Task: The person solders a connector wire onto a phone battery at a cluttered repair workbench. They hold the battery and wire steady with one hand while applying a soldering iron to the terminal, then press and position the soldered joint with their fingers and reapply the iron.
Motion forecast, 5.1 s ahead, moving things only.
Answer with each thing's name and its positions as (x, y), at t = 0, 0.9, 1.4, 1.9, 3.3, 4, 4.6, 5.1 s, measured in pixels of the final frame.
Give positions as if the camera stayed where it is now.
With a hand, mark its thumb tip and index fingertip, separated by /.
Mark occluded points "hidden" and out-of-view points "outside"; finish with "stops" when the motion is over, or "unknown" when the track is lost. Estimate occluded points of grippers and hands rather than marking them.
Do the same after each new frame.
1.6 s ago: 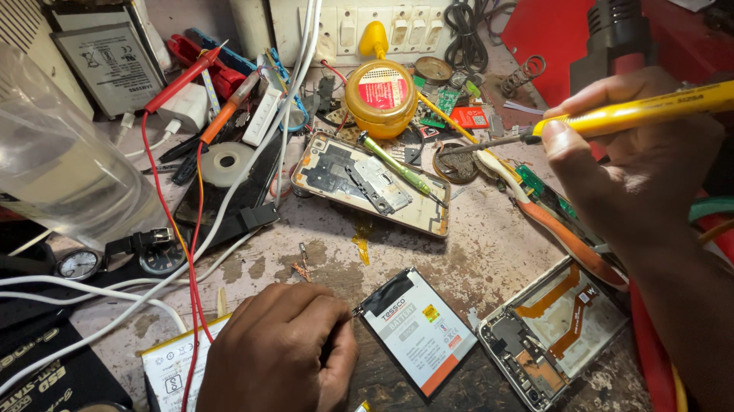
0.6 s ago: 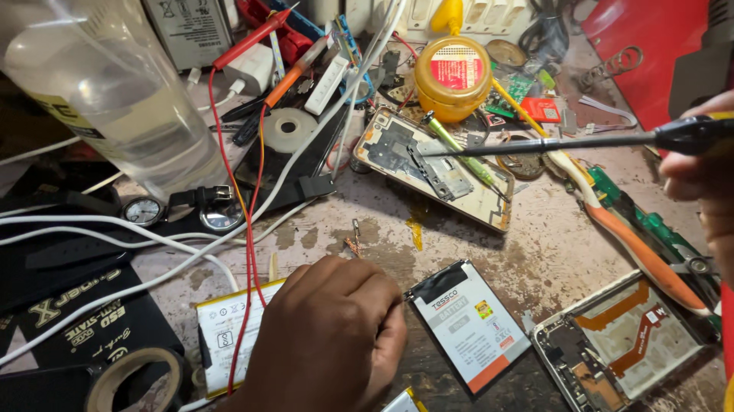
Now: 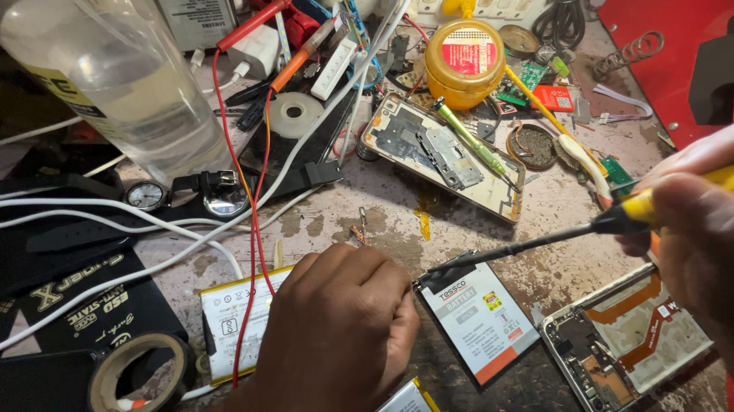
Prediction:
yellow soldering iron: (648, 207) (622, 223) (622, 221) (620, 225) (629, 224) (625, 228) stops
right hand: (684, 187)/(672, 200) (636, 197)/(646, 202) (638, 197)/(645, 204) (632, 200)/(645, 205) (650, 201)/(660, 192) (639, 209)/(655, 209) (632, 216)/(648, 207) (635, 216)/(647, 209)

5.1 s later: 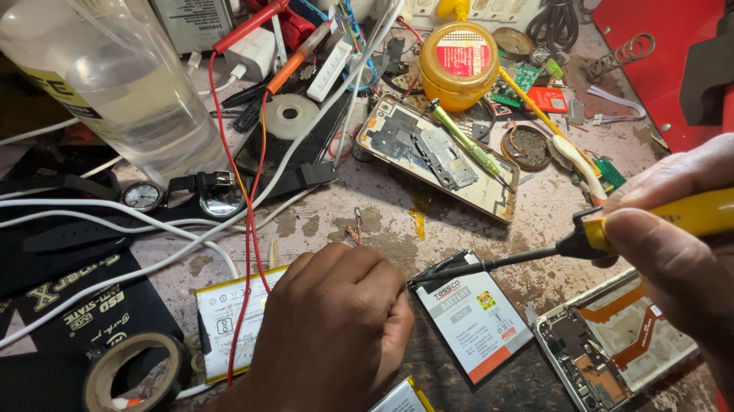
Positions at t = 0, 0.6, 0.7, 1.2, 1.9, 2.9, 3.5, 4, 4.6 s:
yellow soldering iron: (611, 231) (611, 230) (611, 230) (610, 233) (610, 234) (614, 233) (609, 235) (628, 228) (634, 224)
left hand: (397, 300)/(389, 297) (398, 300)/(387, 297) (398, 300)/(387, 297) (396, 300)/(388, 297) (398, 299)/(389, 296) (399, 301)/(388, 298) (398, 302)/(387, 299) (397, 302)/(387, 294) (384, 298)/(396, 270)
right hand: (626, 216)/(638, 208) (622, 219)/(647, 214) (620, 218)/(645, 212) (619, 218)/(647, 214) (619, 221)/(646, 215) (621, 220)/(650, 213) (616, 222)/(645, 217) (641, 209)/(663, 208) (656, 209)/(668, 206)

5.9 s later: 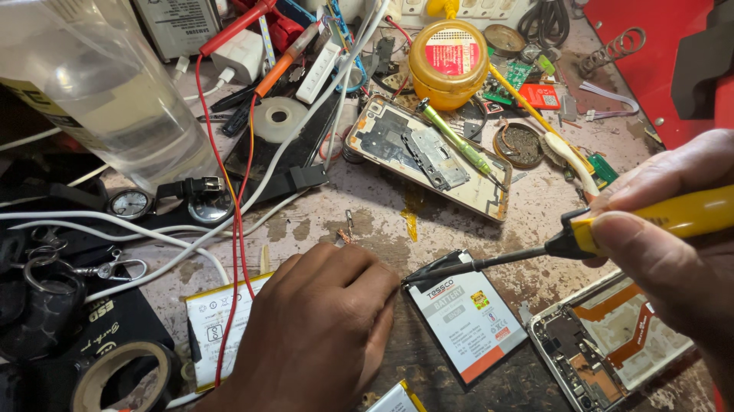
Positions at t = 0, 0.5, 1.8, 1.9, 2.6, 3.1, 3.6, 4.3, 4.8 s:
yellow soldering iron: (602, 231) (601, 237) (629, 227) (617, 231) (618, 221) outside (706, 108) (710, 101) (689, 95)
left hand: (388, 309)/(391, 288) (389, 305)/(389, 290) (374, 306)/(382, 290) (376, 305)/(382, 293) (371, 313)/(384, 288) (376, 310)/(388, 280) (391, 307)/(383, 280) (338, 239)/(341, 215) (129, 277)/(140, 242)
right hand: (608, 218)/(634, 208) (601, 228)/(634, 213) (641, 213)/(652, 200) (626, 217)/(645, 210) (617, 208)/(634, 201) (726, 95)/(719, 104) (678, 102)/(696, 109) (706, 83)/(722, 80) (704, 79)/(677, 103)

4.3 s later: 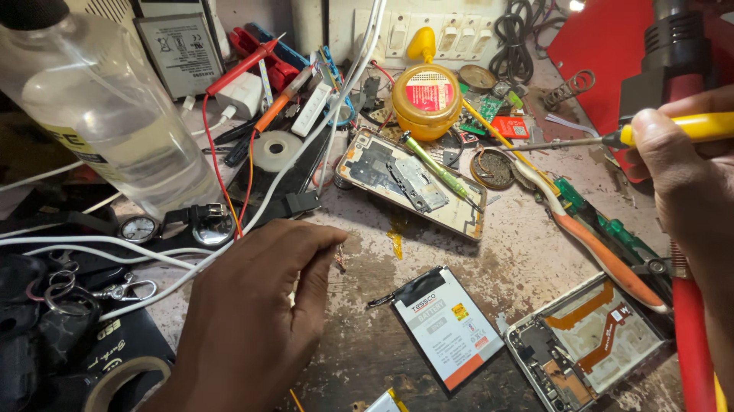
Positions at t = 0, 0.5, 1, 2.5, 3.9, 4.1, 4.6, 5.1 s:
yellow soldering iron: (654, 133) (642, 126) (654, 122) (691, 122) (669, 138) (658, 138) (645, 133) (627, 130)
gold phone back cover: (411, 185) (411, 185) (411, 185) (442, 213) (445, 207) stops
black smartphone: (14, 368) (14, 368) (14, 368) (14, 368) (14, 368) (14, 368) (14, 368) outside
left hand: (330, 260)/(332, 237) (137, 298)/(148, 265) (233, 276)/(234, 238) (496, 187)/(469, 160) (343, 196)/(317, 170) (349, 231)/(338, 211) (352, 288)/(359, 227) outside
right hand: (648, 118)/(662, 115) (652, 113)/(633, 132) (672, 104)/(662, 114) (667, 116)/(703, 116) (621, 119)/(650, 136) (612, 128)/(636, 141) (604, 126)/(632, 135) (626, 115)/(626, 125)

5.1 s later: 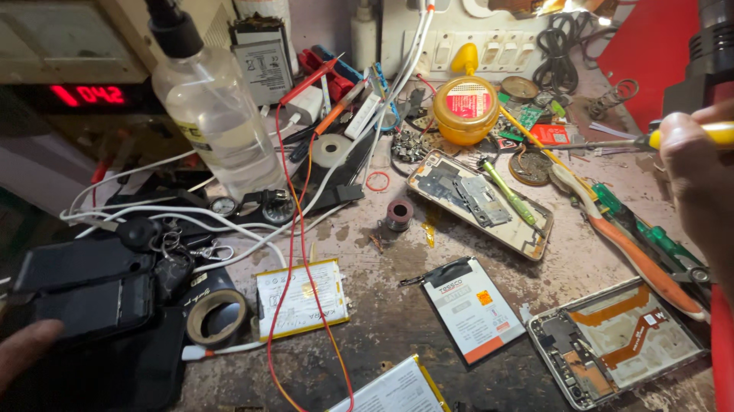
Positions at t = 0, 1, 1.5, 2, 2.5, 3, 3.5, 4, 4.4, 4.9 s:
yellow soldering iron: (677, 138) (718, 132) outside (721, 136) (727, 133) outside (696, 150) (685, 149) (685, 142) (710, 172)
white Vivo battery with yellow edges: (393, 391) (393, 391) hidden hidden hidden hidden hidden hidden (409, 350) (385, 335)
black smartphone: (86, 309) hidden hidden hidden hidden hidden hidden hidden hidden (144, 299)
right hand: (674, 124)/(676, 134) (687, 120)/(718, 120) (683, 117)/(704, 138) (662, 119)/(688, 131) (675, 109)/(701, 119) (679, 113)/(713, 131) (633, 135)/(665, 143) (627, 134)/(655, 146) (644, 129)/(668, 137) (701, 150)/(712, 162)

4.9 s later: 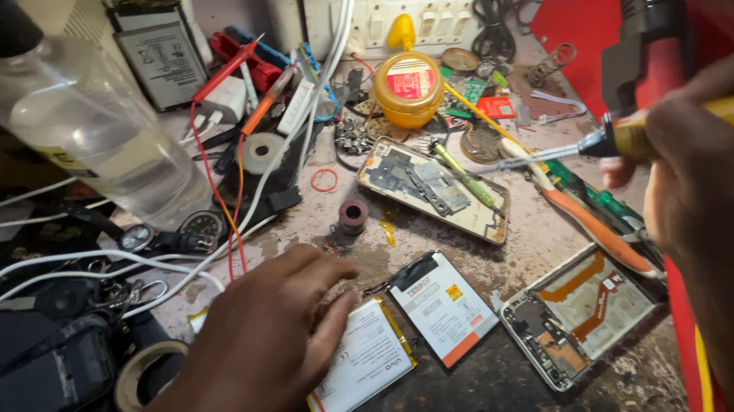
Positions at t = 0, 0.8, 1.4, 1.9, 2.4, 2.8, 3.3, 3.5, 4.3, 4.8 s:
yellow soldering iron: (648, 134) (554, 179) (539, 171) (537, 171) (542, 168) (561, 160) (543, 190) (540, 192) (537, 191) (561, 179)
small solder wire spool: (353, 216) (353, 216) (353, 216) (353, 216) (353, 216) (354, 225) (356, 236) stops
left hand: (348, 305)/(349, 273) (378, 301)/(366, 295) (379, 301)/(365, 299) (374, 307)/(363, 302) (372, 275)/(367, 265) (354, 251)/(360, 211) (353, 254)/(349, 227) (352, 252)/(347, 228) (346, 252)/(349, 226) (350, 252)/(351, 222)
right hand: (639, 113)/(649, 124) (560, 155)/(567, 154) (542, 150)/(562, 144) (539, 151)/(554, 149) (546, 150)/(554, 149) (570, 153)/(579, 141) (545, 194)/(556, 153) (543, 195)/(553, 159) (542, 193)/(550, 162) (567, 176)/(567, 153)

